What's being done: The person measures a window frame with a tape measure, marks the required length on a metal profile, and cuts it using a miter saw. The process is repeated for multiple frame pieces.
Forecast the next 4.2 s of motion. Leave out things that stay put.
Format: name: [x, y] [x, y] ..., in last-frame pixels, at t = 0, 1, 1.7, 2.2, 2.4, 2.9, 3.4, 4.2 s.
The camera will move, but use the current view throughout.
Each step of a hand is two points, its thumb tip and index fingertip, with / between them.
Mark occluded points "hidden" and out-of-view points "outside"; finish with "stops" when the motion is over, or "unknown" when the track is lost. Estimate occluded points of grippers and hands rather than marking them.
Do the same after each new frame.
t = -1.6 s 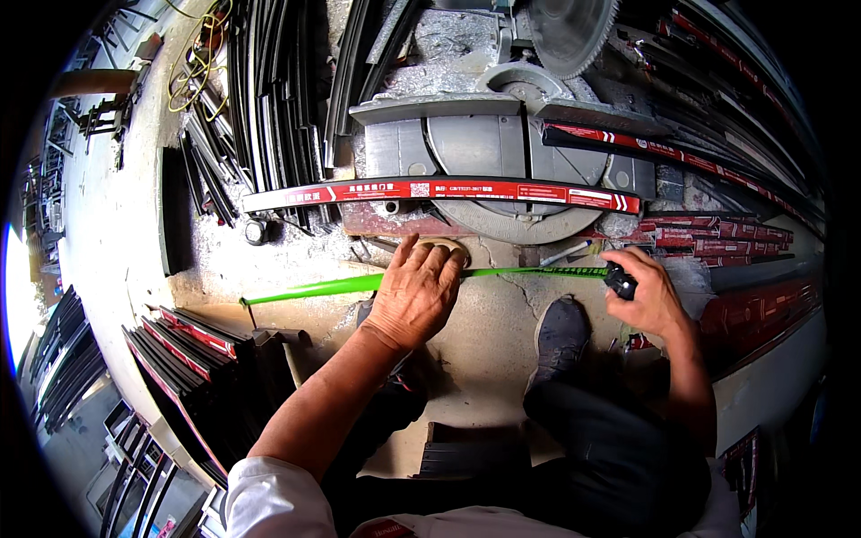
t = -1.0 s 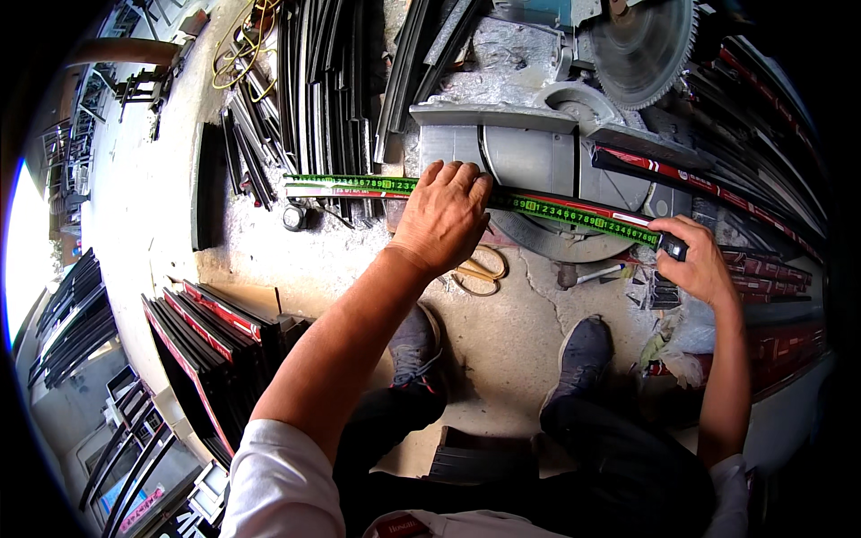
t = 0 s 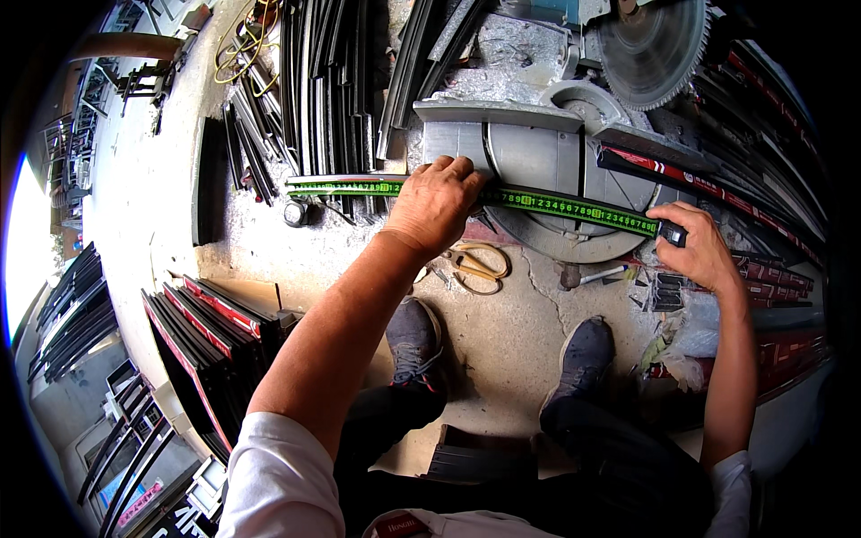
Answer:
green tape measure with black case: [503, 198] [524, 200] [522, 203] [520, 203] [520, 204] [527, 206] [520, 205] [519, 202]
left hand: [477, 199]/[483, 175] [462, 204]/[469, 175] [458, 201]/[468, 175] [459, 202]/[468, 174] [461, 203]/[469, 173] [528, 243]/[553, 195] [581, 269]/[600, 211] [582, 269]/[599, 212]
right hand: [663, 243]/[655, 215] [644, 230]/[653, 223] stops

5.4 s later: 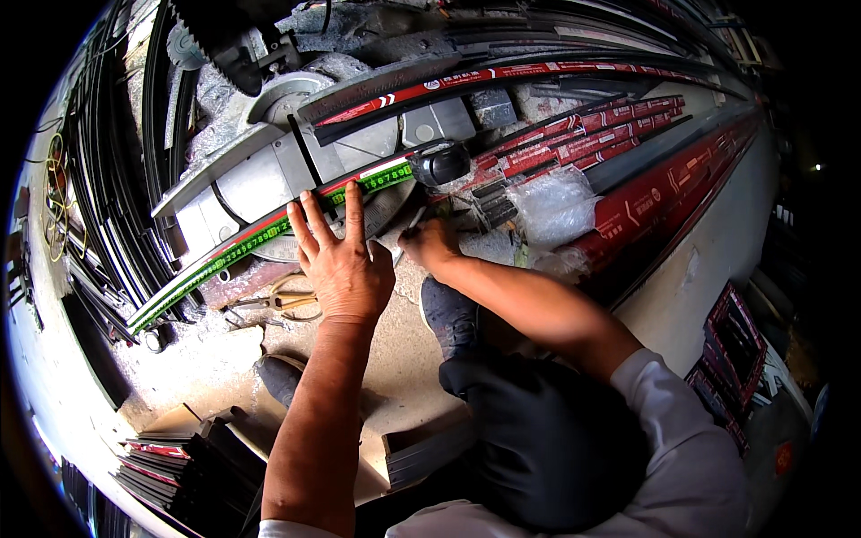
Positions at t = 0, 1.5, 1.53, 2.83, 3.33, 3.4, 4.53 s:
white marker with blue end: [408, 238] [392, 143] [385, 143] [366, 156] stops
right hand: [398, 236]/[413, 233] [367, 163]/[374, 153] [363, 164]/[369, 152] [359, 176]/[356, 164] stops

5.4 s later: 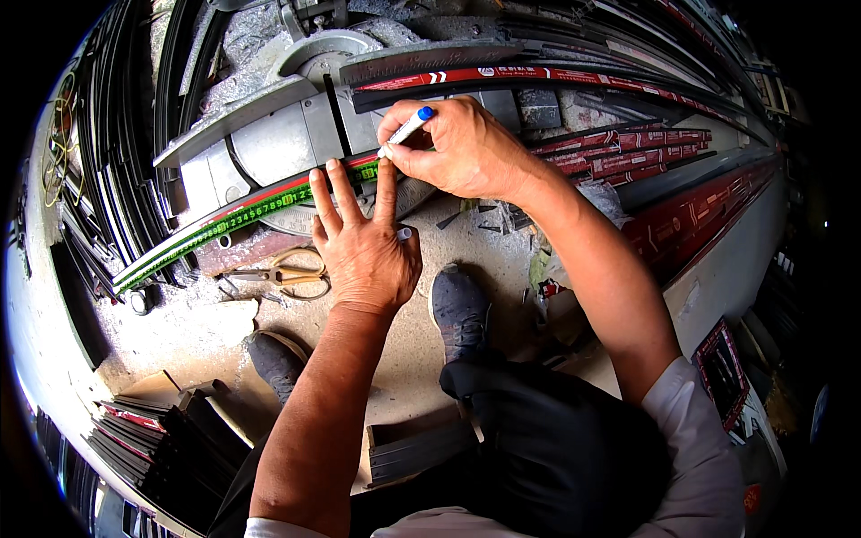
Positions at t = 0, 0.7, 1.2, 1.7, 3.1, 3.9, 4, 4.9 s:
green tape measure with black case: [289, 198] [289, 197] [288, 200] [288, 199] [286, 203] [284, 204] [283, 210] [330, 310]
short metal profile with red label: [288, 186] [288, 186] [288, 186] [288, 186] [288, 186] [288, 186] [288, 186] [310, 190]
white marker with blue end: [406, 130] [406, 128] [480, 153] [440, 217] [450, 228] stops
left hand: [400, 230]/[383, 156] [400, 230]/[382, 157] [398, 232]/[382, 158] [403, 223]/[383, 158] [390, 235]/[384, 159] [393, 237]/[384, 160] [390, 243]/[384, 167] [199, 249]/[193, 217]
right hand: [392, 149]/[390, 138] [390, 146]/[388, 134] [440, 168]/[447, 152] [418, 232]/[423, 221] [479, 199]/[500, 184] [459, 172]/[471, 137] [461, 179]/[474, 143] [424, 271]/[432, 244]

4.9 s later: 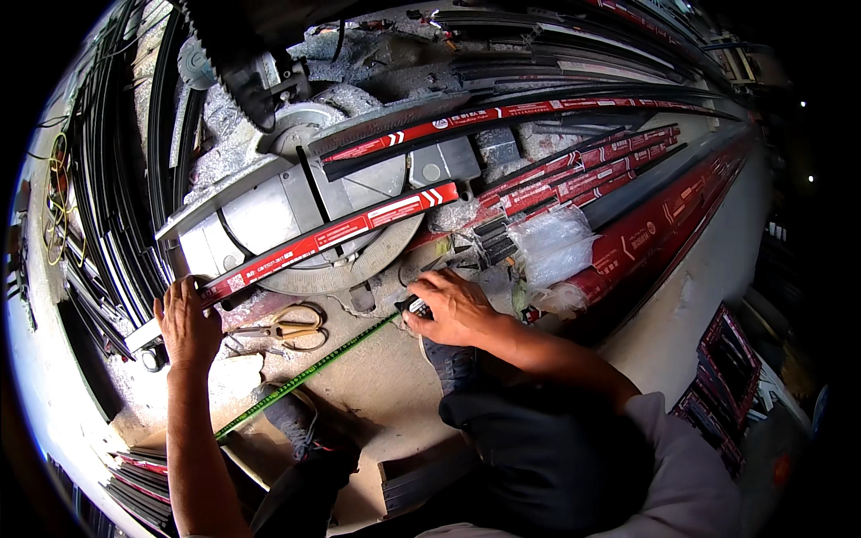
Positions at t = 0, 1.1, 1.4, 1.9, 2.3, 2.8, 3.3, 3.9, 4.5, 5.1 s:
short metal profile with red label: [299, 250] [257, 232] [254, 225] [255, 203] stops
long metal profile with red label: [535, 109] [543, 125] [551, 151] [537, 143] [511, 144] stops
miter saw with teal handle: [242, 65] [242, 65] [242, 65] [242, 65] [242, 65] [242, 65] [242, 65] [242, 65] [206, 54] [234, 38]
left hand: [203, 310]/[195, 281] [170, 323]/[164, 312] [169, 294]/[163, 283] [180, 263]/[170, 250] [182, 263]/[173, 249] [182, 261]/[173, 250] [192, 258]/[173, 239] [208, 239]/[190, 237] [209, 239]/[191, 237] [211, 239]/[188, 245]
right hand: [410, 315]/[416, 288] [496, 126]/[504, 141] [512, 157]/[515, 168] [500, 145]/[509, 149] [405, 156]/[429, 136] [399, 152]/[425, 135] stops

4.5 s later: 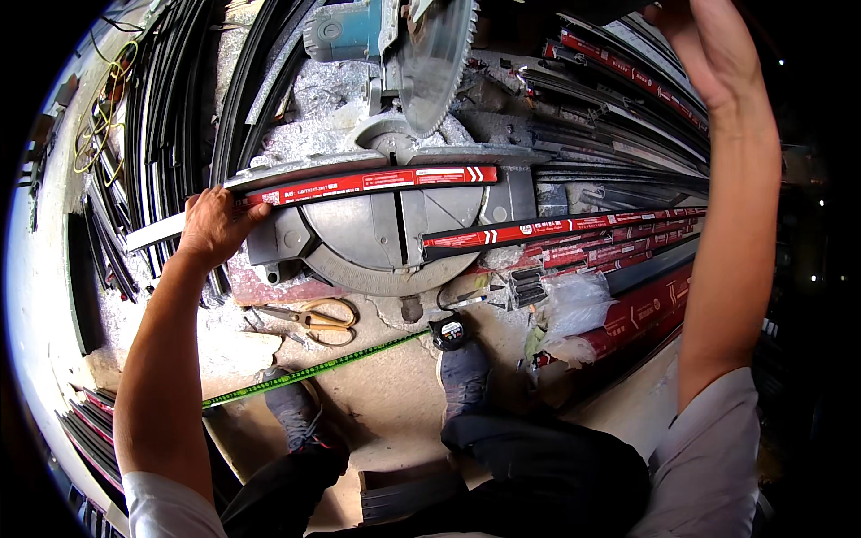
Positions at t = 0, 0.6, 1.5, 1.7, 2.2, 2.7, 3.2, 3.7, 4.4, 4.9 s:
miter saw with teal handle: [437, 47] [466, 50] [409, 173] [410, 172] [417, 177] [418, 174] [419, 174] [418, 174] [400, 173] [411, 174]

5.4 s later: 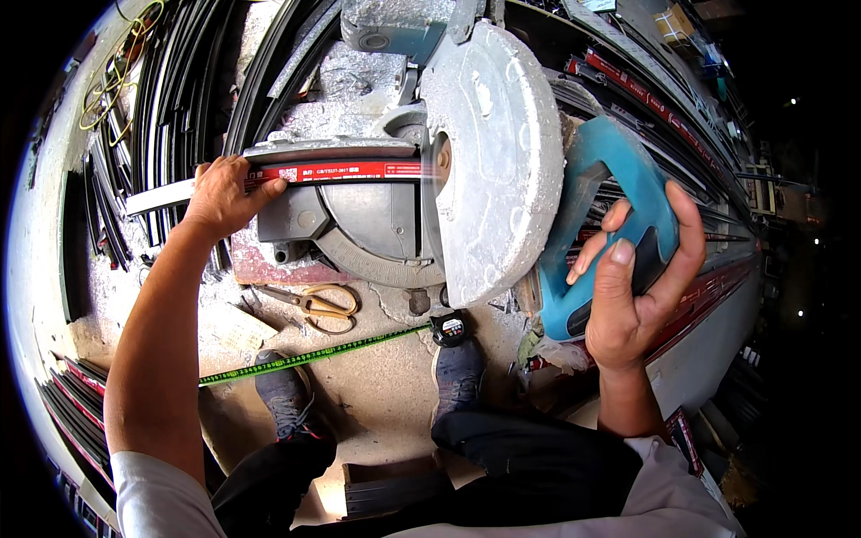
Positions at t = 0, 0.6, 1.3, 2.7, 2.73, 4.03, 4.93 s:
miter saw with teal handle: [492, 161] [491, 164] [491, 164] [485, 167] [485, 168] [478, 175] [486, 168]
right hand: [616, 242]/[671, 180] [615, 243]/[671, 183] [614, 244]/[669, 186] [599, 260]/[657, 205] [598, 260]/[656, 207] [571, 278]/[633, 234] [605, 252]/[663, 198]

